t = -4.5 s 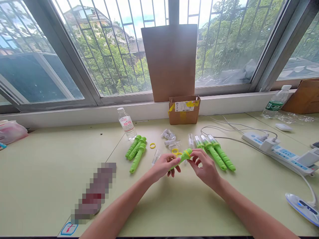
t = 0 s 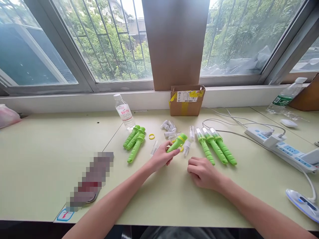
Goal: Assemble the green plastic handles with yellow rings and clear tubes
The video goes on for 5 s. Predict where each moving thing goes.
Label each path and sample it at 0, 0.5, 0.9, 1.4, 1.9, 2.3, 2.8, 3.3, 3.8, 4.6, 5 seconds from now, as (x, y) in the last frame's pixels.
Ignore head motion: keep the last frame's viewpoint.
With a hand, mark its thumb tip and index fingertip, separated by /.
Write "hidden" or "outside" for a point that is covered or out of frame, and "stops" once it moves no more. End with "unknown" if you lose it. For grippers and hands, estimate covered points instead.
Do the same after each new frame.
green plastic handle with yellow ring: (176, 144) (176, 145) (176, 145) (177, 146) (175, 150) (174, 152) (175, 154) (176, 156) (174, 156) (171, 157) (170, 160)
small white and clear insert: (186, 148) (186, 148) (188, 150) (197, 144) (198, 149) (197, 151) (197, 154) (196, 158) (195, 160) (195, 161) (194, 163)
left hand: (182, 151)/(175, 151) (182, 150)/(176, 151) (181, 150)/(176, 150) (182, 152)/(178, 151) (176, 155)/(175, 152) (174, 155)/(174, 153) (173, 156)/(174, 153) (172, 154)/(172, 154) (169, 155)/(169, 153) (165, 141)/(158, 143) (158, 143)/(153, 139)
right hand: (193, 168)/(192, 176) (193, 162)/(185, 160) (190, 158)/(187, 158) (199, 148)/(195, 144) (202, 149)/(199, 147) (199, 149)/(196, 148) (191, 157)/(189, 151) (190, 156)/(188, 154) (185, 163)/(183, 154) (184, 162)/(182, 154) (183, 165)/(181, 157)

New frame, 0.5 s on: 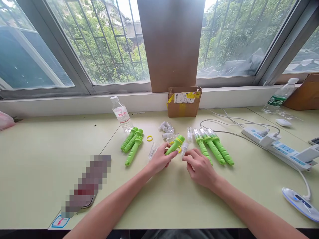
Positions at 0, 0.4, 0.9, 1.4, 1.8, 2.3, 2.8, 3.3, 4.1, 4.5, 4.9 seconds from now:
green plastic handle with yellow ring: (174, 146) (174, 146) (175, 148) (173, 151) (173, 153) (173, 155) (174, 157) (173, 157) (170, 158) (168, 161) (167, 162)
small white and clear insert: (184, 149) (185, 152) (193, 146) (194, 151) (193, 152) (192, 156) (192, 159) (191, 162) (191, 163) (190, 164) (189, 165)
clear plastic tube: (152, 150) (152, 150) (152, 150) (152, 150) (152, 150) (152, 150) (152, 150) (152, 150) hidden hidden (160, 142)
left hand: (180, 151)/(174, 152) (179, 151)/(174, 151) (180, 153)/(176, 152) (174, 156)/(173, 154) (173, 157)/(172, 154) (172, 157)/(172, 155) (170, 155)/(170, 156) (167, 156)/(168, 154) (163, 142)/(157, 145) (156, 144)/(151, 141) (161, 144)/(161, 141)
right hand: (191, 163)/(183, 162) (188, 159)/(185, 159) (197, 149)/(193, 145) (200, 150)/(196, 148) (196, 150)/(193, 149) (188, 158)/(187, 152) (188, 157)/(186, 155) (183, 164)/(181, 155) (182, 164)/(180, 155) (181, 167)/(179, 158) (180, 168)/(178, 159)

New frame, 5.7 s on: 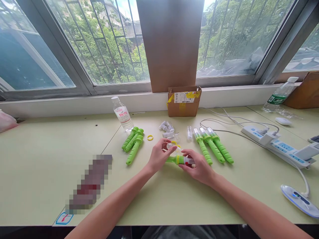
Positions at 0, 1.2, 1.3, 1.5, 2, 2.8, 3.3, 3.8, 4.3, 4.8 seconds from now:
green plastic handle with yellow ring: (170, 159) (174, 162) (174, 163) (173, 161) (169, 157) (169, 155) (165, 145) (166, 144) (167, 148) (169, 151)
small white and clear insert: (188, 161) (188, 162) (188, 162) (187, 161) (185, 160) (185, 157) (176, 140) (174, 137) (180, 146) (185, 151)
clear plastic tube: (171, 146) (175, 151) (176, 152) (176, 152) (176, 152) (176, 152) (176, 152) (183, 152) (186, 144) (188, 150)
left hand: (176, 146)/(172, 144) (179, 155)/(167, 159) (179, 157)/(166, 162) (177, 156)/(163, 160) (177, 159)/(163, 157) (180, 162)/(165, 155) (168, 144)/(162, 151) (166, 141)/(161, 151) (173, 149)/(161, 153) (179, 159)/(165, 154)
right hand: (181, 165)/(181, 154) (181, 167)/(183, 160) (180, 168)/(183, 160) (183, 167)/(181, 159) (185, 162)/(183, 160) (185, 157)/(183, 156) (190, 155)/(184, 150) (185, 157)/(180, 149) (192, 155)/(195, 140) (189, 155)/(190, 143)

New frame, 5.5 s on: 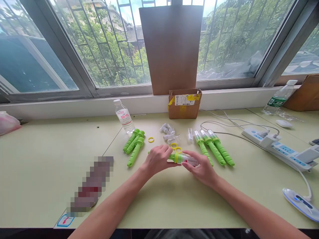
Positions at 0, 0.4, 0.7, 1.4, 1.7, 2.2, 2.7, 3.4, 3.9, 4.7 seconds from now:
green plastic handle with yellow ring: (171, 157) (175, 159) (173, 153) (174, 149) (174, 149) (173, 151) (173, 152) (171, 160) stops
small white and clear insert: (187, 159) (190, 165) (192, 162) (193, 159) (194, 160) (192, 161) (193, 161) (188, 166) (190, 165) hidden
clear plastic tube: (190, 160) (191, 166) (194, 162) (195, 160) (196, 160) (194, 162) (195, 162) (190, 167) (192, 166) (189, 165)
left hand: (180, 163)/(169, 157) (182, 166)/(172, 159) (177, 155)/(169, 146) (166, 142)/(167, 139) (165, 144)/(168, 139) (169, 142)/(168, 145) (170, 149)/(167, 147) (171, 152)/(164, 154) (173, 160)/(170, 163) (175, 165)/(166, 164)
right hand: (184, 162)/(182, 155) (182, 168)/(179, 156) (184, 163)/(182, 153) (186, 160)/(185, 152) (186, 160)/(184, 156) (185, 162)/(184, 154) (185, 162)/(184, 157) (182, 167)/(181, 160) (184, 169)/(183, 161) (184, 167)/(181, 159)

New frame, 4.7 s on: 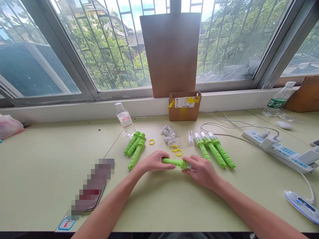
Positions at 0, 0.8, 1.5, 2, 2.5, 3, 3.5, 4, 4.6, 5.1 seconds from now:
green plastic handle with yellow ring: (173, 162) (173, 162) (172, 155) (174, 155) (176, 153) stops
clear plastic tube: (189, 167) (190, 167) hidden hidden (192, 154) (191, 156) (190, 159) (191, 157) (189, 159) (193, 158)
left hand: (176, 168)/(167, 167) (179, 169)/(163, 165) (178, 168)/(164, 160) (171, 157)/(168, 160) (169, 149)/(169, 151) (170, 157)/(169, 159) (165, 153)/(167, 154) (167, 150)/(168, 152) (165, 152)/(166, 153) (168, 149)/(167, 152)
right hand: (185, 169)/(182, 161) (183, 169)/(180, 160) (182, 157)/(180, 150) (183, 160)/(183, 152) (183, 159)/(184, 159) (188, 154)/(182, 151) (183, 160)/(184, 155) (183, 159)/(184, 156) (181, 160)/(185, 157) (184, 159)/(186, 157)

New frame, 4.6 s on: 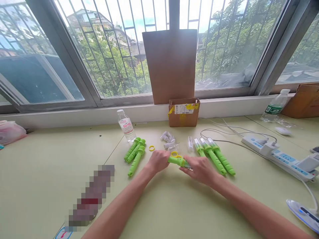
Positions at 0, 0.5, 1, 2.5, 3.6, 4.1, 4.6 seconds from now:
green plastic handle with yellow ring: (174, 160) (175, 159) (175, 160) (177, 151) (194, 156) (194, 154) hidden
small white and clear insert: hidden hidden hidden (190, 147) (191, 140) (191, 141) hidden
clear plastic tube: (189, 166) (193, 165) (186, 165) (193, 146) (191, 138) (191, 139) hidden
left hand: (165, 159)/(166, 160) (168, 155)/(167, 158) (167, 160)/(167, 161) (174, 153)/(173, 153) (185, 165)/(187, 157) stops
right hand: (182, 167)/(185, 164) (184, 166)/(186, 164) (182, 165)/(185, 160) (189, 153)/(195, 141) (192, 156)/(196, 143) (193, 158)/(195, 144) unknown

